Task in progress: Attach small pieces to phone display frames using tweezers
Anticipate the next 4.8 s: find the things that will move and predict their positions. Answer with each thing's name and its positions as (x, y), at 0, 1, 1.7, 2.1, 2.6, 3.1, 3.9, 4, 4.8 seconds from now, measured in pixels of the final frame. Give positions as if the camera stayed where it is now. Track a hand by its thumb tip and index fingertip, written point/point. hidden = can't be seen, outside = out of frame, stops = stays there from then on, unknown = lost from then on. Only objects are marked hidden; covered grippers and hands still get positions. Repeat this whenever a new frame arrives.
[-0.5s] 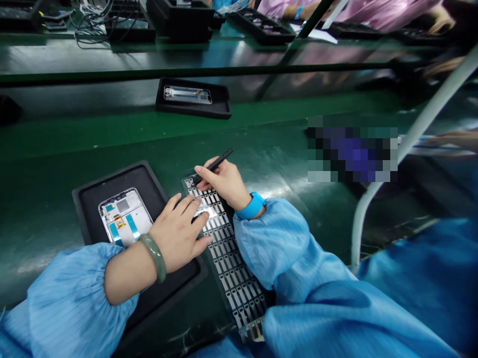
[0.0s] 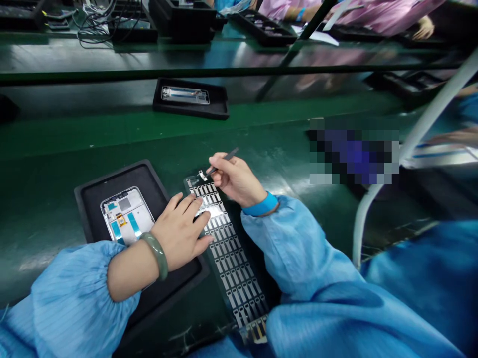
black tweezers: (221, 162) (142, 160) (144, 178) (145, 178) (145, 180) (144, 181) (151, 174) stops
small black-and-white adhesive piece: (202, 176) (119, 194) (128, 208) (128, 208) (127, 208) hidden hidden hidden hidden
left hand: (212, 235)/(210, 214) (124, 222)/(116, 200) (135, 241)/(131, 222) (135, 240)/(131, 221) (135, 240)/(131, 222) (133, 241)/(137, 218) (135, 237)/(137, 213) stops
right hand: (209, 158)/(214, 163) (116, 174)/(128, 170) (125, 194)/(130, 189) (125, 194)/(131, 191) (125, 195)/(131, 192) (125, 196)/(129, 194) (127, 188)/(131, 182) (128, 191)/(131, 185) (128, 191)/(132, 185)

